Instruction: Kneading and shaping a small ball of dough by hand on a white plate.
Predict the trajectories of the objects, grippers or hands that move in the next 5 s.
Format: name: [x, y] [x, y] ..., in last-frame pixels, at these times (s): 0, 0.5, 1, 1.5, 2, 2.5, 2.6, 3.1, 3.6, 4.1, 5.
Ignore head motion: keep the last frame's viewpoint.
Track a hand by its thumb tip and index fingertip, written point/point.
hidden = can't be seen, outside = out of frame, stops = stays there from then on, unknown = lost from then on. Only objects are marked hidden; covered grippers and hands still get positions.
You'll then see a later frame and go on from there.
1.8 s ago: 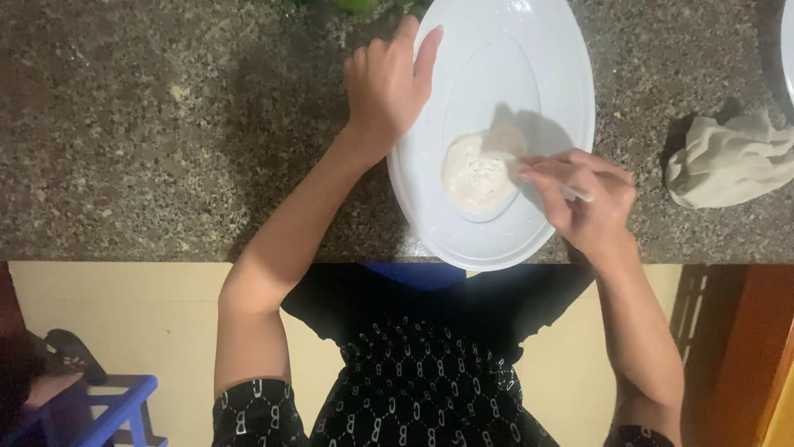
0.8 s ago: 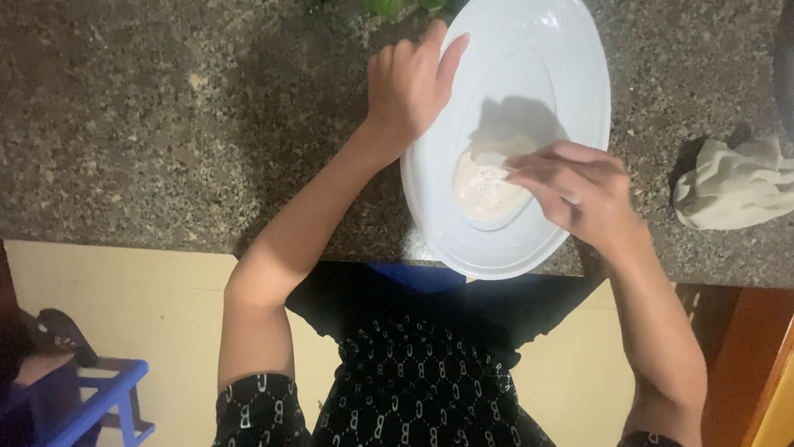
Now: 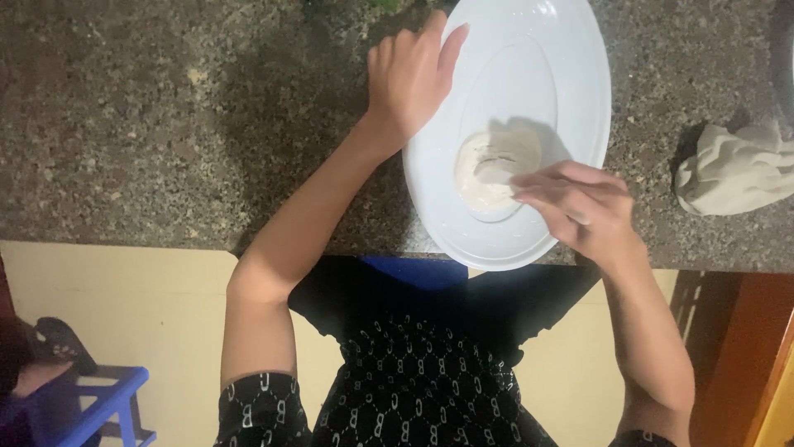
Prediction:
white plastic spoon: [533, 192] [553, 203] [550, 208] [553, 204] [543, 209] [563, 227] [543, 223] [552, 219] [540, 169] [550, 174] [579, 187]
left hand: [460, 34]/[437, 29] [461, 33]/[436, 28] [460, 34]/[437, 31] [461, 31]/[435, 35] [461, 33]/[436, 30] [461, 33]/[436, 30] [461, 35]/[438, 21] [461, 33]/[437, 23] [468, 37]/[449, 18] [467, 40]/[446, 23] [468, 39]/[444, 30]
right hand: [520, 201]/[520, 194] [546, 197]/[546, 200] [541, 209]/[544, 206] [542, 202]/[547, 201] [531, 214]/[535, 207] [558, 226]/[561, 221] [532, 230]/[533, 222] [547, 218]/[551, 216] [526, 180]/[526, 166] [532, 179]/[536, 174] [566, 189]/[579, 186]

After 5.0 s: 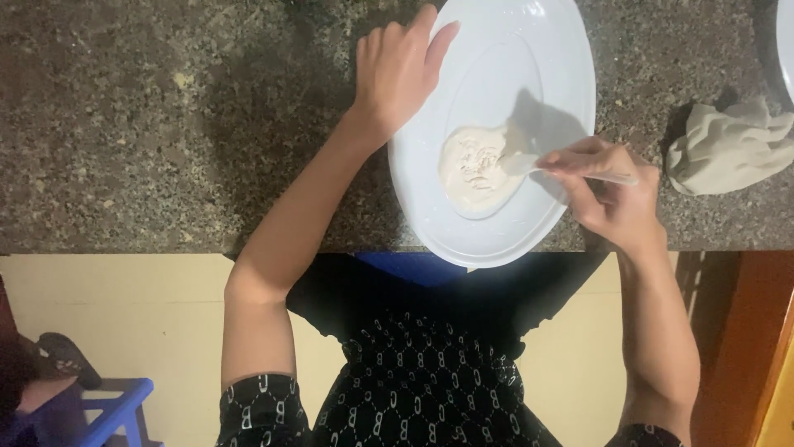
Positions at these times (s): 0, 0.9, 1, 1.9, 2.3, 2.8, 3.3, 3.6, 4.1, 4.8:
white plastic spoon: [568, 170] [540, 159] [556, 160] [517, 154] [507, 155] [527, 150] [536, 171] [545, 180] [522, 182] [526, 187]
right hand: [555, 173]/[568, 170] [520, 165]/[529, 158] [533, 161]/[549, 151] [499, 164]/[499, 159] [491, 166]/[490, 166] [509, 153]/[511, 152] [518, 175]/[521, 173] [525, 177]/[530, 175] [509, 191]/[510, 182] [513, 187]/[509, 187]

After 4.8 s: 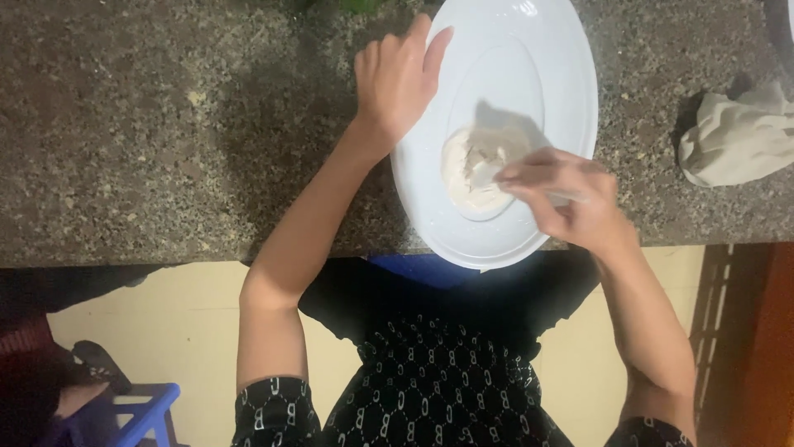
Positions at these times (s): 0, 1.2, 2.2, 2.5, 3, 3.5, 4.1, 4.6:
white plastic spoon: [527, 186] [540, 157] [579, 168] [580, 153] [589, 155] [580, 148] [567, 38] [517, 45]
right hand: [514, 187]/[509, 187] [519, 165]/[537, 158] [552, 166]/[570, 163] [558, 152]/[581, 151] [563, 149]/[572, 148] [554, 145]/[576, 145] [555, 25]/[571, 26] [468, 165]/[452, 119]

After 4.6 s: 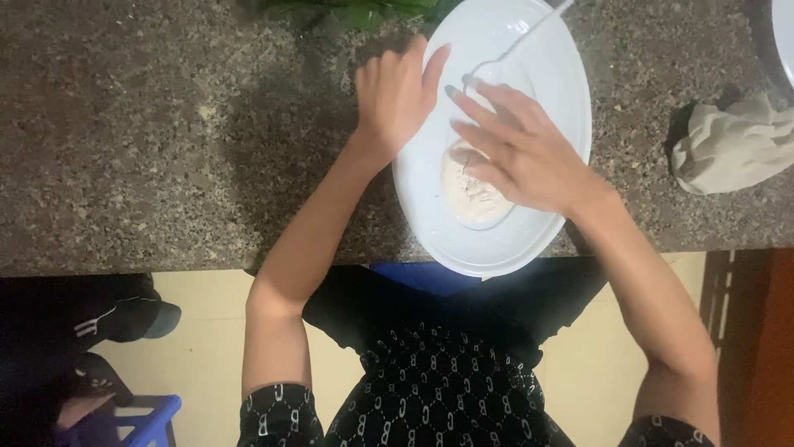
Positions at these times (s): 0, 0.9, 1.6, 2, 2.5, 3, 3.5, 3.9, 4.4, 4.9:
right hand: [467, 174]/[452, 130] [482, 198]/[467, 171] [496, 160]/[474, 126] [495, 182]/[467, 154] [503, 236]/[481, 179] [555, 216]/[507, 149] [520, 148]/[513, 133] [495, 146]/[496, 159] [472, 259]/[500, 190] [546, 242]/[530, 208]

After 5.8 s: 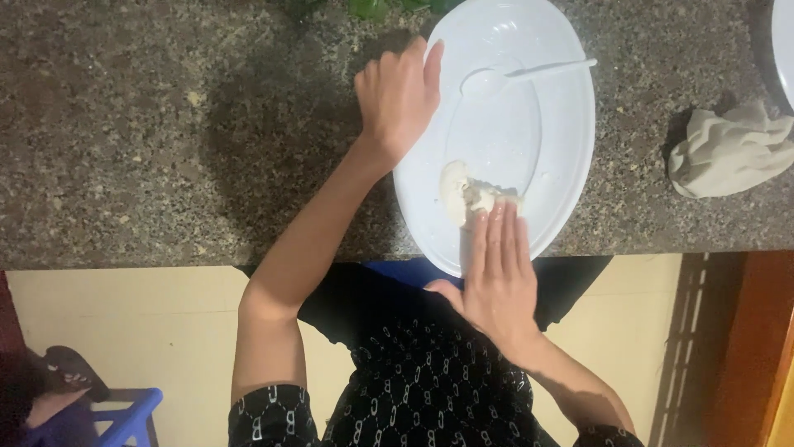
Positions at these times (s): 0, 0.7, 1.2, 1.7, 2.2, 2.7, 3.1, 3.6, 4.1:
small lump of white dough: [474, 196] [459, 194] [468, 196] [450, 195] [437, 164] [496, 151] [452, 185] [500, 216] [451, 216]
right hand: [422, 290]/[480, 213] [458, 223]/[494, 180] [482, 229]/[503, 208] [432, 246]/[432, 149] [427, 179]/[431, 137] [487, 157]/[486, 107] [445, 202]/[430, 171] [492, 226]/[478, 202] [450, 240]/[428, 209]

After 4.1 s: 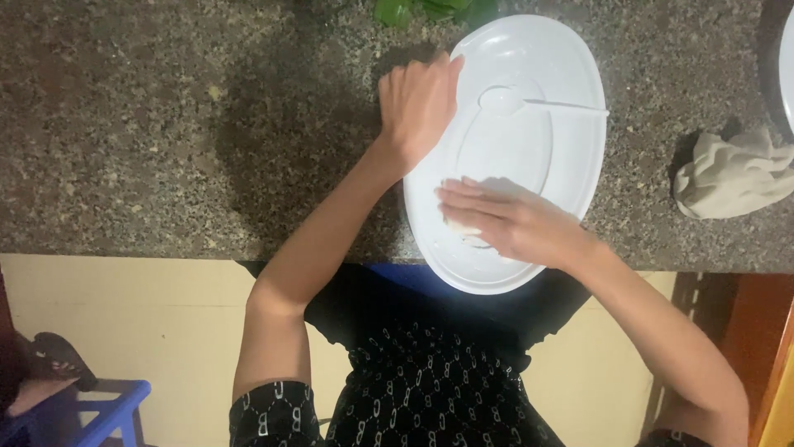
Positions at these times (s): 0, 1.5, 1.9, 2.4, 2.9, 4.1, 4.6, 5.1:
small lump of white dough: [463, 223] [547, 102] [497, 113] [478, 95] hidden [508, 136] [499, 126] [474, 123]
left hand: [459, 60]/[440, 78] [522, 30]/[535, 8] [467, 11]/[545, 19] [493, 39]/[498, 92] [450, 30]/[557, 35] [498, 59]/[562, 65] [466, 33]/[536, 51] [457, 62]/[440, 37]
right hand: [461, 247]/[441, 215] [547, 49]/[528, 109] [568, 162]/[504, 35] [635, 128]/outside [512, 194]/[506, 53] [564, 118]/[561, 7] [625, 210]/[607, 35] [482, 219]/[461, 92]

